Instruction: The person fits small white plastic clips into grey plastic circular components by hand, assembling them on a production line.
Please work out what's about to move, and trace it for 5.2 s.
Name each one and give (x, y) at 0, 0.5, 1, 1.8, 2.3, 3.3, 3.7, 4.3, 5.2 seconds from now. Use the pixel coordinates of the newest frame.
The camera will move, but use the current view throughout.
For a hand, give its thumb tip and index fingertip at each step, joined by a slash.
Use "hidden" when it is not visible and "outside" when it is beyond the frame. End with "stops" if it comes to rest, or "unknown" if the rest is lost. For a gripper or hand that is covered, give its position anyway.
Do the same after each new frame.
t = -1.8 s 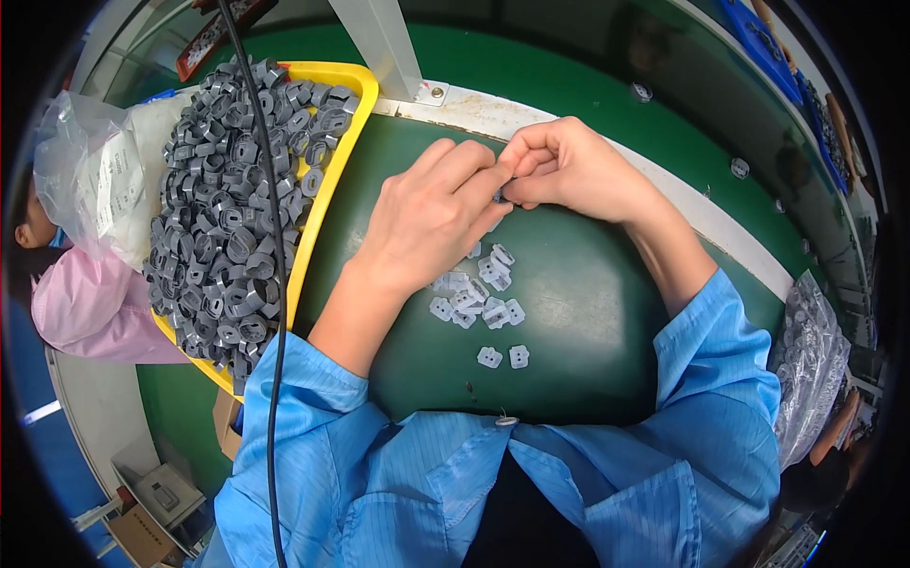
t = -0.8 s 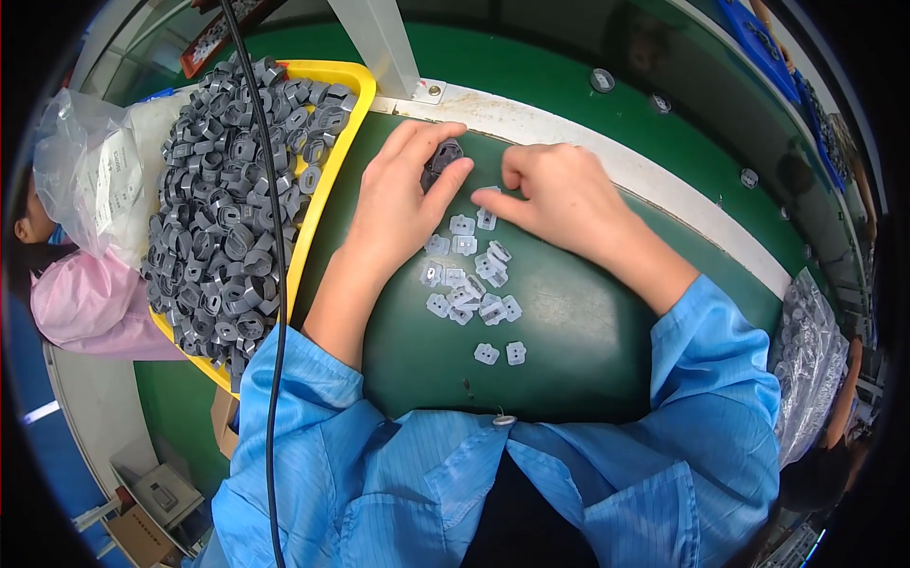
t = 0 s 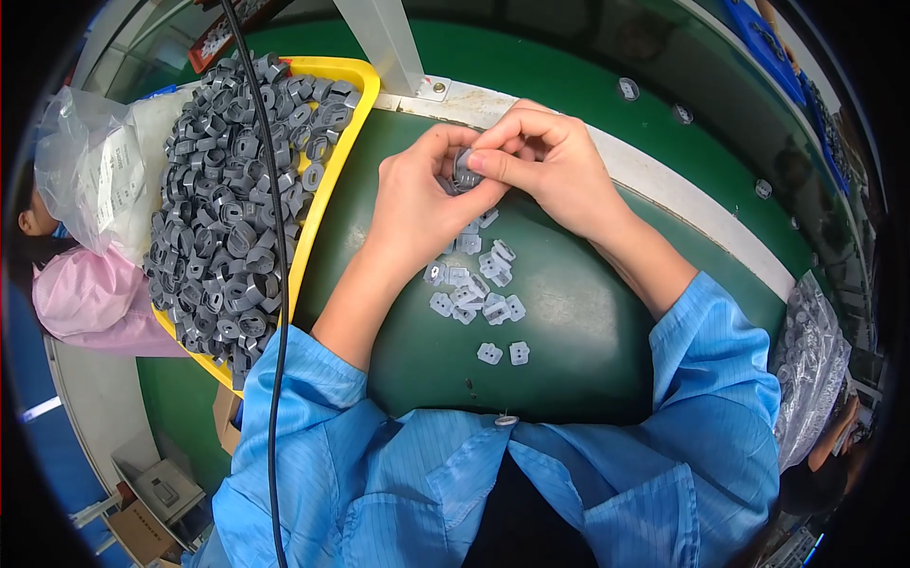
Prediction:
grey circular component: (466, 166) (474, 160) (470, 161) (496, 167) (615, 77) (713, 144) stops
grey circular component: (448, 182) (453, 176) (451, 178) (469, 183) (466, 143) (466, 156) (479, 154) (503, 177) (520, 156)
grey circular component: hidden hidden hidden hidden (435, 168) (445, 181) (459, 182) (469, 176) (485, 167)
small white plastic clip: (468, 160) (479, 158) (473, 163) (493, 169) hidden hidden hidden hidden hidden
small white plastic clip: (488, 217) (488, 217) (488, 217) (488, 217) (488, 217) (482, 157) (477, 155) (499, 178) (515, 159)
left hand: (501, 180)/(477, 144) (494, 180)/(470, 138) (489, 173)/(461, 144) (508, 193)/(504, 143) (469, 169)/(462, 128) (475, 181)/(457, 146) (491, 170)/(464, 143) (506, 195)/(504, 156) (496, 183)/(489, 148)
right hand: (475, 157)/(481, 155) (477, 162)/(482, 162) (475, 164)/(476, 160) (498, 173)/(487, 157) (601, 77)/(607, 59) (491, 151)/(491, 157) (485, 158)/(492, 154) (507, 171)/(499, 165) (521, 154)/(522, 137)

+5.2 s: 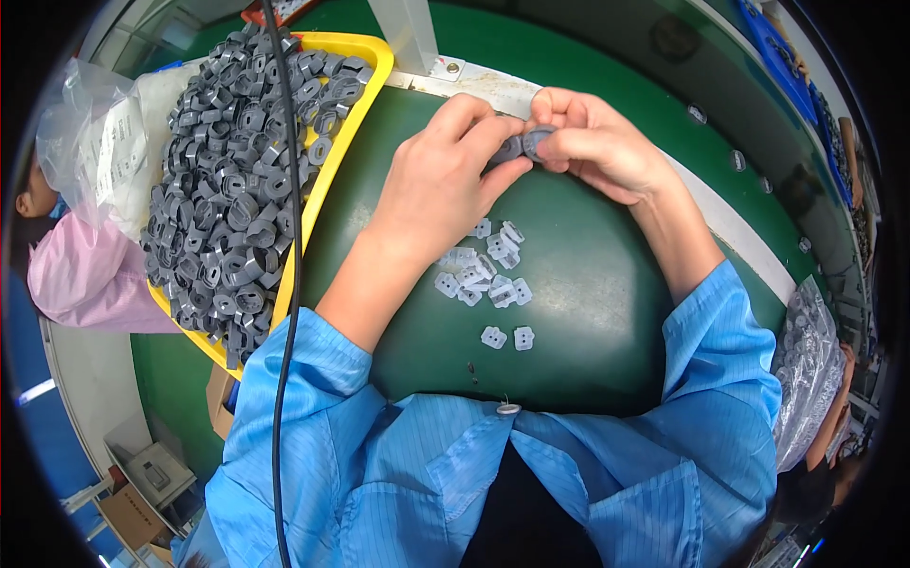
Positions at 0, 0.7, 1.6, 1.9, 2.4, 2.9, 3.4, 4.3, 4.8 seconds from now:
grey circular component: (539, 142) (668, 95) stops
grey circular component: (506, 149) (445, 110) (500, 125) (505, 134) (517, 163) (532, 168) (620, 54) (695, 84) (695, 84)
grey circular component: hidden hidden hidden hidden hidden hidden hidden (466, 115) (500, 119)
small white plastic clip: hidden (465, 204) (499, 127) (503, 137) (513, 157) (521, 158) hidden hidden hidden
left hand: (515, 166)/(511, 130) (464, 124)/(448, 86) (511, 146)/(492, 109) (511, 155)/(505, 115) (522, 173)/(531, 132) (531, 166)/(543, 128) (395, 86)/(342, 54) (470, 149)/(456, 80) (491, 142)/(474, 113)
right hand: (544, 138)/(545, 122) (486, 212)/(468, 193) (500, 126)/(501, 123) (507, 138)/(500, 126) (519, 149)/(510, 141) (526, 156)/(504, 130) (612, 61)/(617, 40) (505, 288)/(476, 268) (533, 120)/(525, 117)

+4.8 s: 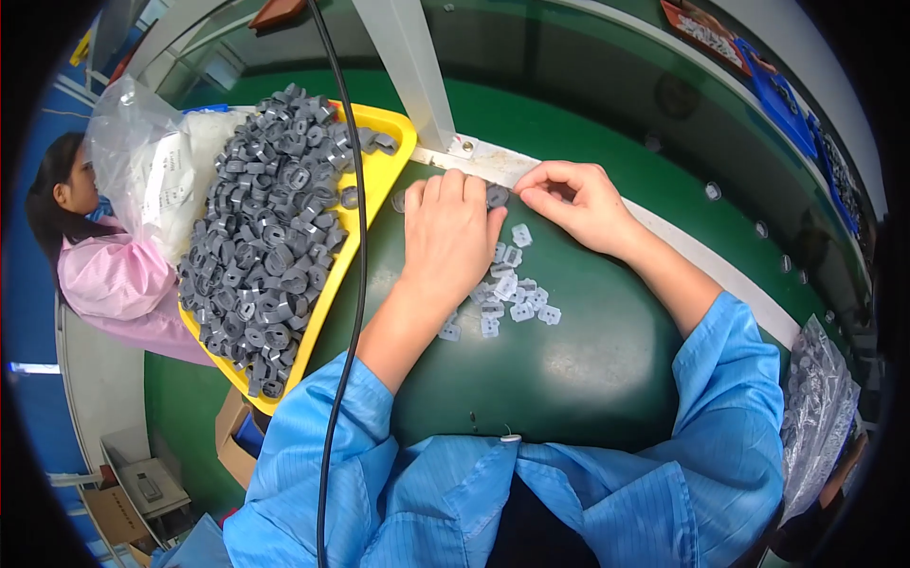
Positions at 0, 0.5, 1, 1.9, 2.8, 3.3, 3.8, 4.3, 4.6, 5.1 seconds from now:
grey circular component: (496, 196) (476, 185) (468, 181) (530, 222) (524, 208) (586, 148) (686, 188) stops
grey circular component: hidden (454, 201) (454, 195) (498, 228) (485, 209) (477, 177) (454, 184) (491, 199) (489, 205) (507, 219)
small white plastic clip: (522, 236) (522, 236) (493, 174) (526, 216) (524, 199) hidden hidden hidden hidden hidden
small white plastic clip: hidden (510, 253) (510, 253) (510, 253) (510, 253) (510, 253) (512, 253) (494, 187) (490, 203) (507, 218)
left hand: (493, 216)/(478, 189) (479, 188)/(455, 165) (485, 189)/(459, 164) (525, 232)/(528, 187) (512, 208)/(508, 185) (469, 173)/(476, 152) (482, 193)/(461, 161) (508, 208)/(483, 181) (505, 208)/(485, 180) (514, 222)/(511, 188)
right hand: (529, 195)/(523, 192) (547, 222)/(534, 204) (495, 179)/(498, 173) (530, 215)/(533, 207) (526, 206)/(517, 178) (584, 142)/(582, 135) (525, 258)/(529, 237) (504, 194)/(507, 194) (500, 202)/(508, 201) (509, 203)/(502, 199)

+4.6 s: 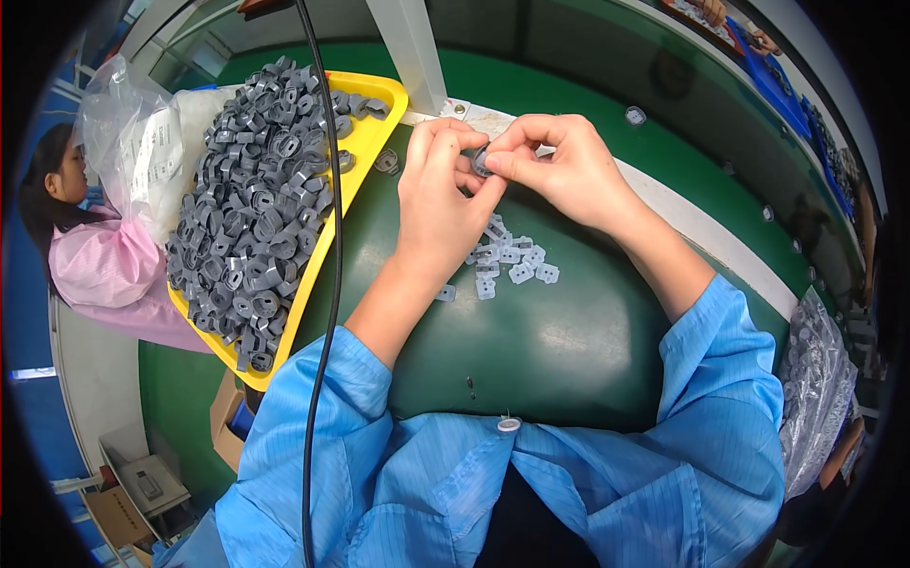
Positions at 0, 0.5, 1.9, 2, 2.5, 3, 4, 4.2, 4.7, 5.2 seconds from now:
grey circular component: (483, 162) (502, 175) (630, 115) stops
grey circular component: hidden hidden (453, 142) (454, 139) (467, 136) (486, 147) (508, 171) (496, 157) (523, 143) (604, 101)
grey circular component: hidden hidden (438, 164) (434, 166) (448, 162) (464, 175) (476, 176) (452, 161) (470, 153) (443, 153)
small white plastic clip: (483, 160) (501, 175) hidden hidden hidden hidden hidden hidden hidden hidden
small white plastic clip: hidden hidden (483, 207) (486, 208) (521, 183) (492, 144) (508, 172) (497, 157) hidden hidden
left hand: (500, 168)/(479, 139) (509, 181)/(505, 145) (461, 164)/(441, 132) (467, 154)/(445, 129) (477, 151)/(453, 121) (499, 159)/(473, 137) (513, 190)/(512, 151) (486, 156)/(491, 137) (457, 134)/(473, 129) (470, 160)/(452, 132)
right hand: (494, 159)/(502, 160) (503, 160)/(496, 157) (502, 191)/(496, 179) (495, 202)/(479, 191) (523, 176)/(527, 158) (492, 150)/(499, 141) (513, 176)/(507, 162) (505, 166)/(500, 147) (516, 150)/(525, 133) (530, 217)/(508, 198)

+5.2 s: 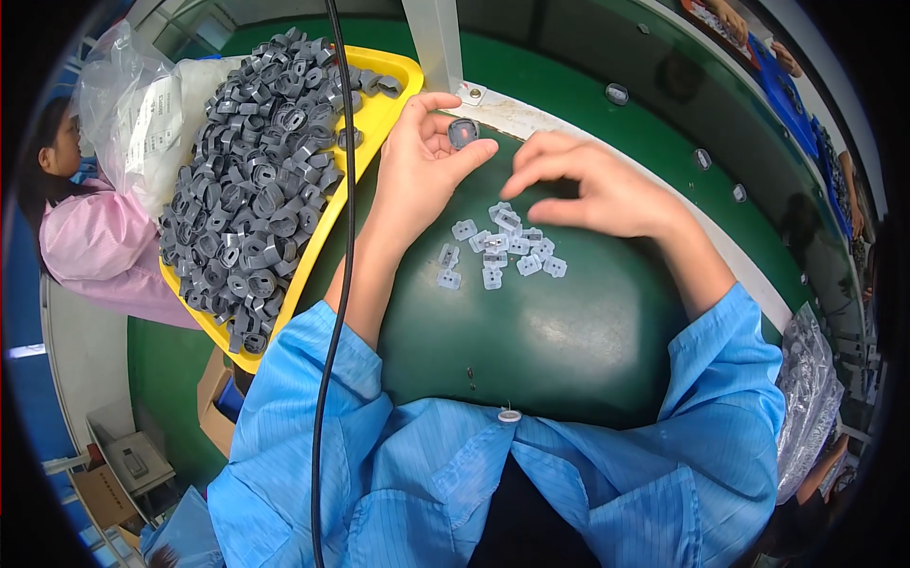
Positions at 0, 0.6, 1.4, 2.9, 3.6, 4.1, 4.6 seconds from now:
grey circular component: (462, 133) (518, 143) (536, 173) (728, 169) stops
grey circular component: hidden hidden hidden (508, 142) (532, 157) (525, 152) (533, 146)
grey circular component: hidden hidden hidden (468, 164) (495, 177) (494, 176) (485, 172)
small white plastic clip: (500, 212) (514, 139) (530, 173) hidden hidden hidden hidden
small white plastic clip: hidden (525, 210) (525, 210) (532, 179) (527, 154) (522, 150) (520, 145)
left hand: (486, 143)/(470, 114) (526, 158)/(501, 129) (530, 183)/(543, 148) (505, 166)/(488, 129) (532, 172)/(518, 138) (527, 169)/(513, 135) (519, 165)/(504, 133)
right hand: (542, 206)/(522, 185) (517, 142)/(517, 138) (540, 165)/(532, 158) (537, 175)/(541, 178) (530, 149)/(524, 141) (530, 158)/(534, 145) (524, 151)/(532, 150)

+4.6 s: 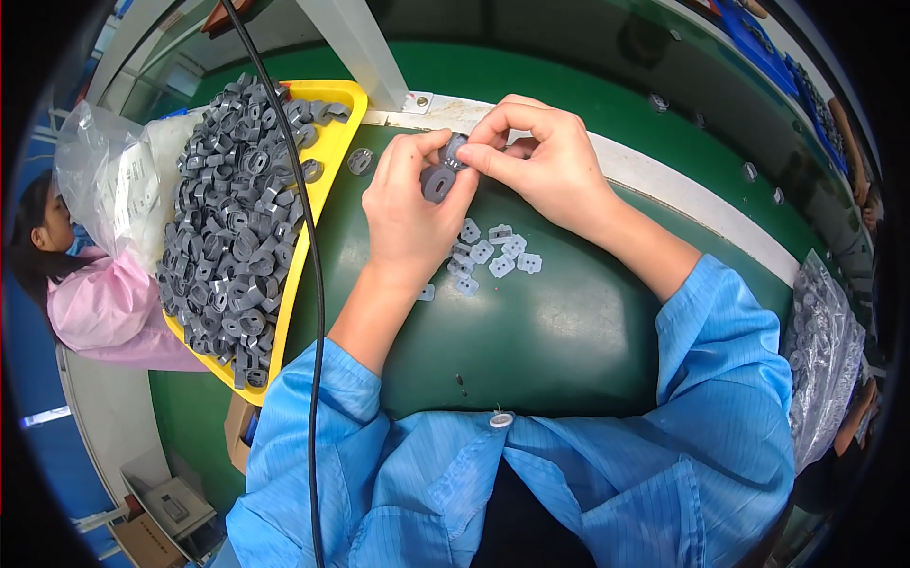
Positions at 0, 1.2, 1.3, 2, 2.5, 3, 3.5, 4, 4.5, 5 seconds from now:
grey circular component: (455, 151) (480, 171) (473, 160) (487, 145) (574, 86) stops
grey circular component: (437, 182) (441, 185) (435, 180) (454, 147) (397, 256) (453, 138) (433, 130) (448, 155) (452, 154) (476, 176)
small white plastic clip: (458, 149) (479, 171) (473, 161) hidden hidden hidden hidden hidden hidden hidden
small white plastic clip: hidden hidden hidden hidden hidden (504, 181) (495, 165) (452, 153) (454, 154) (477, 177)
left hand: (470, 167)/(446, 138) (491, 193)/(482, 148) (487, 189)/(476, 143) (431, 130)/(454, 132) (391, 255)/(402, 219) (446, 131)/(437, 112) (428, 137)/(437, 105) (475, 159)/(444, 131) (465, 168)/(447, 136) (476, 192)/(479, 152)
right hand: (468, 153)/(479, 149) (485, 166)/(479, 161) (496, 128)/(481, 133) (494, 142)/(502, 120) (533, 244)/(508, 202) (530, 151)/(534, 147) (494, 166)/(509, 165) (457, 151)/(468, 150) (458, 157)/(469, 148) (481, 175)/(479, 163)

